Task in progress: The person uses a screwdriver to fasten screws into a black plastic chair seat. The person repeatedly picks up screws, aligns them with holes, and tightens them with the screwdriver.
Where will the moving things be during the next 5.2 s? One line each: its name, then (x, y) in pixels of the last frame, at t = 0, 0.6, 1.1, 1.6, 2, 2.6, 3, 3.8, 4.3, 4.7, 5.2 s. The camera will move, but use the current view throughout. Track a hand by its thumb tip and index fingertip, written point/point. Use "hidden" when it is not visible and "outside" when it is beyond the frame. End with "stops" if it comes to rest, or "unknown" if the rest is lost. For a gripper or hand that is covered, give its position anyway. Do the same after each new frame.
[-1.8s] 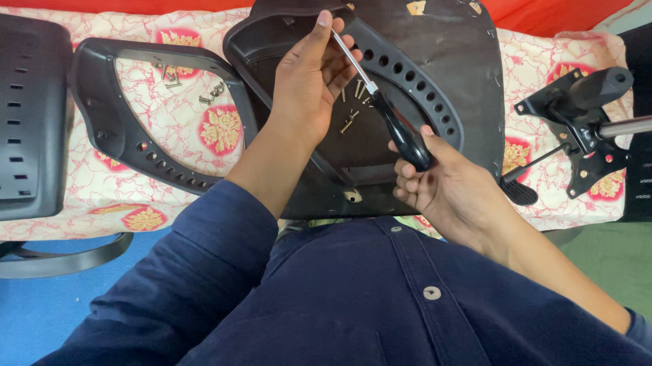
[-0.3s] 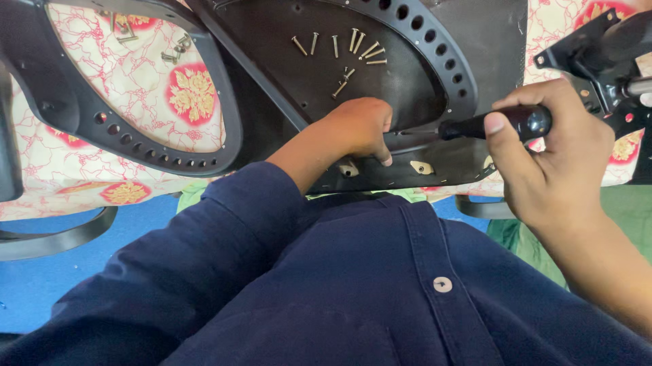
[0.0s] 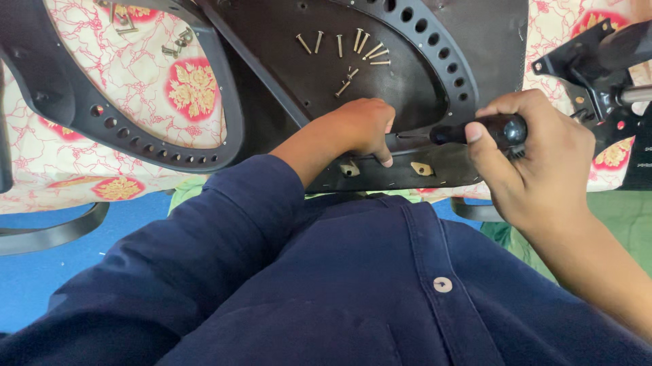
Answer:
black-handled screwdriver: (461, 133) (443, 131) (450, 120) (454, 116) (452, 118) (452, 118) (459, 118) (472, 116) (476, 118) (472, 120) (453, 111)
black plastic armrest with holes: (344, 56) (334, 57) (335, 59) (332, 63) stops
left hand: (385, 165)/(383, 132) (383, 169)/(381, 136) (383, 169)/(382, 134) (382, 171)/(380, 136) (383, 170)/(380, 137) (383, 169)/(381, 136) (395, 149)/(401, 132) (398, 145)/(400, 136) (395, 147)/(401, 136) (394, 150)/(398, 139) (391, 155)/(395, 144)
right hand: (471, 126)/(494, 114) (426, 127)/(467, 120) (480, 76)/(441, 88) (522, 74)/(483, 96) (523, 80)/(485, 103) (514, 91)/(480, 105) (526, 88)/(487, 106) (553, 83)/(511, 101) (560, 85)/(514, 102) (552, 83)/(507, 103) (504, 58)/(474, 74)

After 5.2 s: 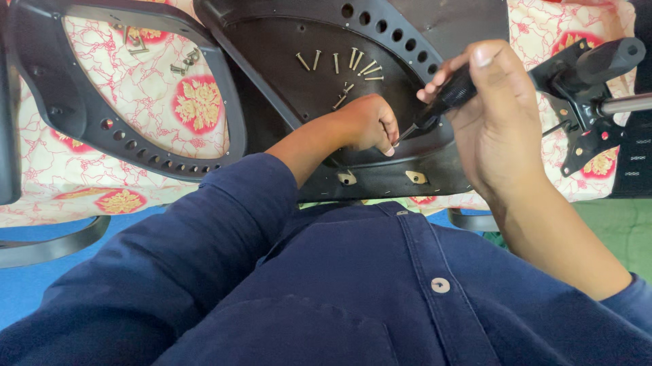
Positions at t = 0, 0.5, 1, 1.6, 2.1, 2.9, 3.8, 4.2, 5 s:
black-handled screwdriver: (444, 104) (449, 108) (438, 114) (426, 123) (423, 133) (411, 137) (419, 131) (417, 124) (436, 124)
black plastic armrest with holes: (332, 68) (332, 68) (332, 66) (331, 68) (336, 76) (339, 79) (343, 76) (348, 68) (355, 68)
left hand: (388, 155)/(392, 144) (375, 159)/(394, 136) (382, 170)/(387, 140) (380, 170)/(378, 149) (385, 176)/(389, 146) (386, 180)/(386, 156) (387, 177)/(401, 136) (389, 171)/(389, 141) (395, 168)/(400, 147)
right hand: (490, 51)/(464, 69) (510, 62)/(474, 86) (479, 76)/(453, 98) (404, 122)/(401, 125) (437, 111)/(408, 123) (420, 115)/(394, 132) (391, 121)/(409, 124) (421, 104)/(402, 113) (405, 118)/(429, 119)

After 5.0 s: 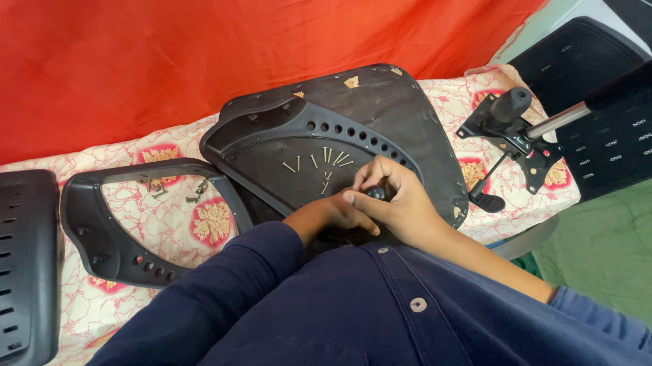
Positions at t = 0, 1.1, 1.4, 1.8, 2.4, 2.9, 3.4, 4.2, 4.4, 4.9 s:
black-handled screwdriver: (376, 193) (386, 182) (378, 186) (388, 180) (389, 181) (397, 197) (381, 207) (376, 203) (376, 202) (385, 203)
left hand: (375, 231)/(376, 212) (376, 231)/(374, 214) (377, 230)/(374, 206) (379, 230)/(385, 200) (378, 230)/(374, 204) (378, 230)/(374, 205) (380, 231)/(379, 203) (381, 229)/(379, 203) (381, 230)/(374, 205) (380, 232)/(374, 208)
right hand: (352, 195)/(371, 191) (361, 172)/(365, 194) (370, 171)/(358, 182) (370, 176)/(383, 177) (373, 177)/(367, 178) (418, 204)/(395, 176) (397, 212)/(389, 176) (391, 214)/(388, 182) (392, 205)/(378, 183) (391, 203)/(385, 180)

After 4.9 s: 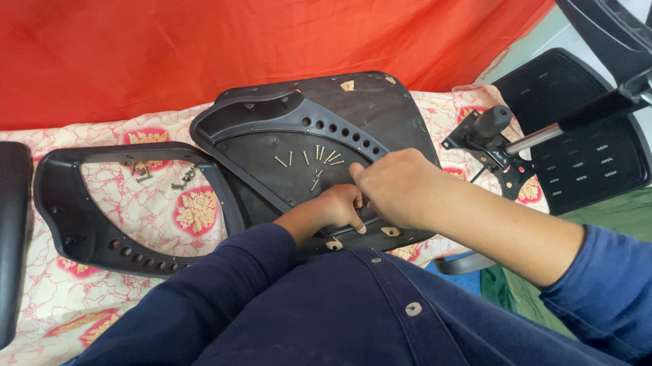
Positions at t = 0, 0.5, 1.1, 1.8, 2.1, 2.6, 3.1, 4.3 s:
left hand: (361, 233)/(357, 208) (359, 234)/(355, 209) (358, 234)/(353, 207) (358, 235)/(354, 212) (355, 239)/(350, 210) (355, 240)/(354, 211) (357, 242)/(349, 213) (347, 241)/(336, 227)
right hand: (374, 204)/(370, 180) (376, 192)/(367, 190) (385, 200)/(380, 169) (361, 208)/(358, 193) (376, 219)/(370, 181) (377, 208)/(362, 194) (359, 214)/(371, 189) (366, 216)/(356, 196)

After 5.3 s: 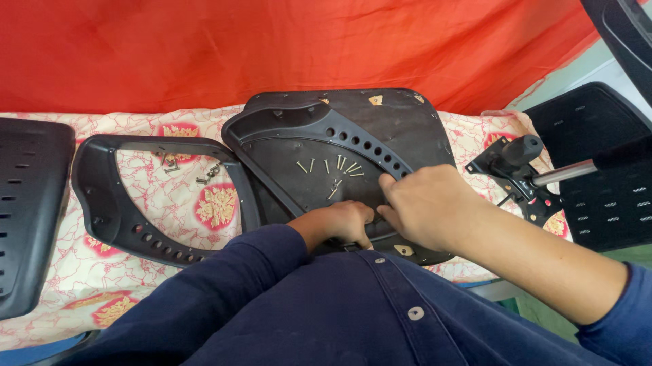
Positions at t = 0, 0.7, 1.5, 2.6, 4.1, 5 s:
black-handled screwdriver: (381, 216) (386, 216) (380, 215) (382, 222) (398, 213) (390, 226)
right hand: (386, 213)/(398, 189) (385, 209)/(408, 203) (379, 210)/(393, 196) (386, 225)/(407, 209) (410, 223)/(412, 200) (394, 238)/(399, 215)

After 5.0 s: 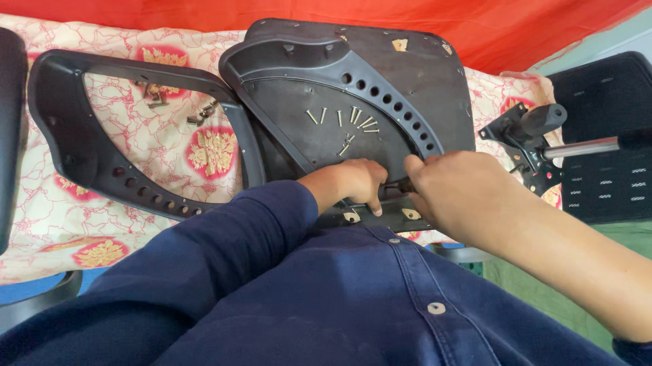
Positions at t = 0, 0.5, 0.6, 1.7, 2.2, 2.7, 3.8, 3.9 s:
black-handled screwdriver: (406, 185) (421, 178) (428, 178) (366, 128) (365, 120) (367, 123) (381, 127) (378, 133)
black plastic armrest with holes: (335, 124) (335, 123) (335, 123) (306, 121) stops
silver screw: (323, 115) (323, 115) (323, 115) (323, 115) (287, 94) (292, 101) (303, 119) (305, 131)
left hand: (377, 216)/(375, 189) (376, 215)/(378, 186) (372, 216)/(373, 188) (304, 145)/(291, 134) (296, 99)/(289, 89) (294, 105)/(293, 98) (309, 127)/(311, 112) (313, 137)/(312, 98)
right hand: (409, 198)/(417, 174) (413, 183)/(438, 173) (420, 179)/(449, 176) (379, 129)/(391, 128) (391, 121)/(393, 130) (405, 117)/(400, 139) (398, 134)/(397, 124) (392, 138)/(393, 124)

